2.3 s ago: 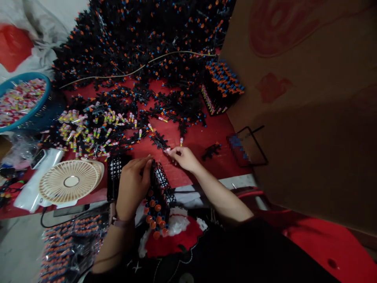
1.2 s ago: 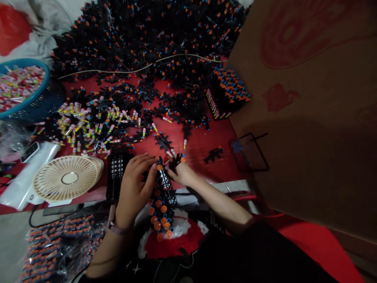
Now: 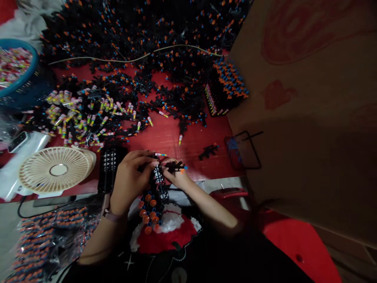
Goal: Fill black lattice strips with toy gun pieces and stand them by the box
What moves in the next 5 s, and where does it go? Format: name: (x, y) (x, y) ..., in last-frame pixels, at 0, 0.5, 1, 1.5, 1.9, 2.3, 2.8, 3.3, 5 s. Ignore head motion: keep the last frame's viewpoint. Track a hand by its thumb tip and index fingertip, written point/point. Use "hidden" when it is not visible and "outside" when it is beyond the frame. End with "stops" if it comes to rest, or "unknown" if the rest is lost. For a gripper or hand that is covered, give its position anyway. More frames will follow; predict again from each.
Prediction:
black lattice strip: (158, 185) (153, 188) (151, 191) (155, 188) (154, 180) (154, 178) (153, 184) stops
black toy gun with candy tip: (175, 167) (168, 175) (157, 169) hidden hidden hidden hidden hidden hidden
black toy gun with candy tip: (150, 155) (150, 155) (150, 155) (150, 155) (150, 155) (176, 162) (166, 164) (153, 167) hidden
left hand: (156, 160)/(157, 161) (156, 162)/(159, 156) (161, 171)/(161, 159) (160, 166)/(160, 161) (144, 157)/(143, 158) (144, 154)/(143, 154) (146, 159)/(147, 150) (155, 165)/(158, 160) (154, 165)/(154, 160)
right hand: (162, 169)/(162, 166) (160, 174)/(158, 170) (156, 173)/(156, 168) (157, 170)/(158, 169) (160, 154)/(156, 152) (158, 164)/(157, 163) (156, 167)/(153, 165) (155, 169)/(153, 166) (157, 172)/(154, 169)

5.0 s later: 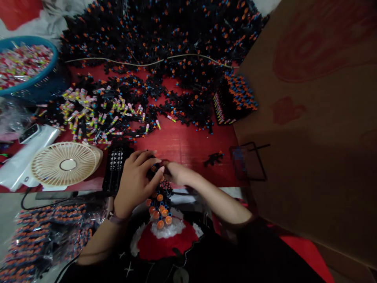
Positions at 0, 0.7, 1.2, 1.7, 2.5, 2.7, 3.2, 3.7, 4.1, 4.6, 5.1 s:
black lattice strip: (161, 189) (161, 185) (165, 184) (166, 189) (165, 191) (166, 189) (170, 191) (170, 192) (171, 192) (167, 200) (170, 188)
black toy gun with candy tip: hidden hidden (182, 153) (183, 168) (167, 176) hidden hidden hidden hidden hidden hidden
black toy gun with candy tip: hidden hidden hidden (189, 160) (189, 160) (189, 160) (189, 160) (195, 159) (205, 182) hidden hidden
black toy gun with candy tip: hidden hidden (194, 143) (209, 148) (209, 148) (209, 148) (209, 148) (209, 148) (209, 148) (209, 148) (203, 159)
left hand: (163, 168)/(162, 163) (163, 166)/(162, 162) (165, 164)/(162, 162) (165, 164)/(163, 160) (163, 167)/(162, 162) (164, 169)/(163, 161) (172, 179)/(171, 180) (173, 179)/(174, 179) (174, 175)/(175, 174) (175, 176)/(176, 172) (174, 170)/(171, 168)
right hand: (162, 175)/(159, 172) (166, 138)/(162, 132) (192, 151)/(192, 151) (169, 176)/(173, 179) (165, 174)/(163, 171) (167, 163)/(163, 156) (189, 158)/(188, 155) (184, 170)/(180, 162) (174, 178)/(175, 179) (165, 180)/(159, 175) (197, 164)/(199, 165)

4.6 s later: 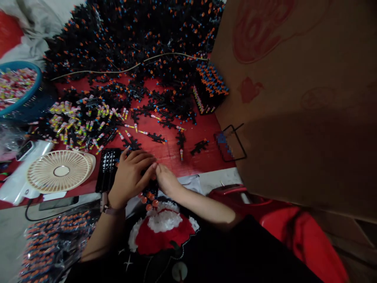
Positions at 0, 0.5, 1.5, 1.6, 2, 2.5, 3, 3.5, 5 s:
black lattice strip: (150, 187) (153, 177) (151, 179) (153, 180) (155, 178) (154, 178) (152, 179) (150, 177) (146, 168)
black toy gun with candy tip: (181, 141) (178, 146) (155, 170) (156, 171) hidden hidden hidden hidden hidden
black toy gun with candy tip: (156, 138) (156, 138) (156, 138) (156, 138) (159, 139) (179, 160) (172, 175) hidden hidden
left hand: (155, 165)/(158, 163) (155, 161)/(154, 160) (155, 161)/(154, 160) (155, 162)/(153, 160) (153, 162)/(153, 161) (155, 160)/(154, 159) (154, 160)/(153, 159) (152, 159)/(152, 159) (127, 167)/(127, 157)
right hand: (156, 174)/(150, 171) (184, 155)/(186, 155) (160, 176)/(155, 172) (159, 170)/(154, 167) (145, 139)/(146, 139) (164, 169)/(166, 169) (160, 176)/(160, 176) (178, 132)/(175, 126) (165, 180)/(160, 176)

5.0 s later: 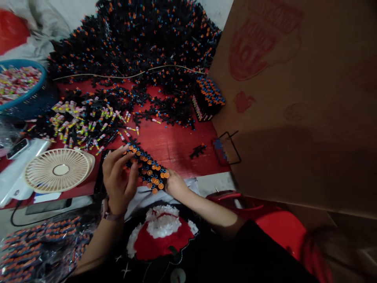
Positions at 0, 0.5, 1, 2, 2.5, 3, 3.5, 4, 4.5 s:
black lattice strip: (147, 169) hidden hidden (189, 127) (191, 109) stops
black lattice strip: (102, 169) (102, 169) (102, 169) (102, 169) (102, 169) (102, 169) (108, 168) (144, 172) (150, 173)
right hand: (165, 183)/(160, 179) (188, 160)/(188, 154) (181, 130)/(189, 121) (201, 141)/(198, 133) (188, 130)/(189, 131) unknown

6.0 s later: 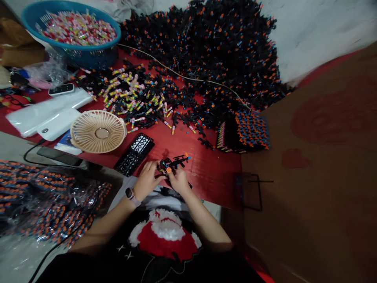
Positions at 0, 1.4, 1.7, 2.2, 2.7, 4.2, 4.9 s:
black lattice strip: (168, 174) (171, 175) (173, 173) (171, 172) (167, 162) (175, 166) (174, 167)
black toy gun with candy tip: hidden hidden (179, 146) (181, 166) (165, 167) hidden hidden
black toy gun with candy tip: hidden hidden hidden (189, 144) (189, 144) (184, 160) (184, 168)
left hand: (165, 175)/(161, 162) (160, 170)/(161, 163) (160, 167)/(160, 159) (157, 166)/(161, 157) (158, 169)/(160, 156) (166, 170)/(165, 169) (162, 170)/(163, 170)
right hand: (165, 168)/(164, 166) (164, 131)/(163, 130) (187, 153)/(184, 153) (165, 166)/(164, 164) (160, 171)/(157, 170) (192, 160)/(190, 164) (170, 172)/(167, 170)

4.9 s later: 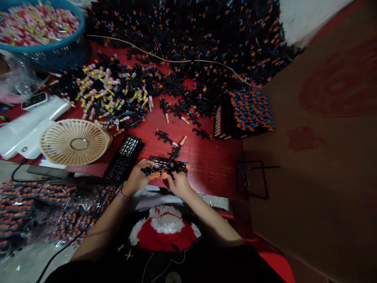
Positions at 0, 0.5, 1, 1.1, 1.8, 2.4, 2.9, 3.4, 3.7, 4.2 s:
black toy gun with candy tip: (178, 167) (168, 176) hidden hidden hidden hidden hidden hidden hidden hidden
black toy gun with candy tip: (175, 153) (175, 153) (173, 158) (187, 151) (179, 174) (172, 180) hidden hidden hidden hidden
black toy gun with candy tip: (164, 137) (164, 137) (164, 137) (164, 137) (164, 137) (168, 139) (184, 178) (171, 179) hidden hidden
black toy gun with candy tip: (174, 112) (174, 112) (174, 112) (174, 112) (174, 112) (174, 112) (174, 112) (174, 112) (169, 110) (167, 110)
right hand: (164, 173)/(160, 171) (167, 174)/(157, 172) (187, 157)/(185, 158) (189, 159)/(187, 161) (165, 175)/(164, 174) (179, 148)/(178, 148) (167, 178)/(165, 176) (167, 176)/(163, 176) (166, 118)/(178, 112) (175, 121)/(173, 118)

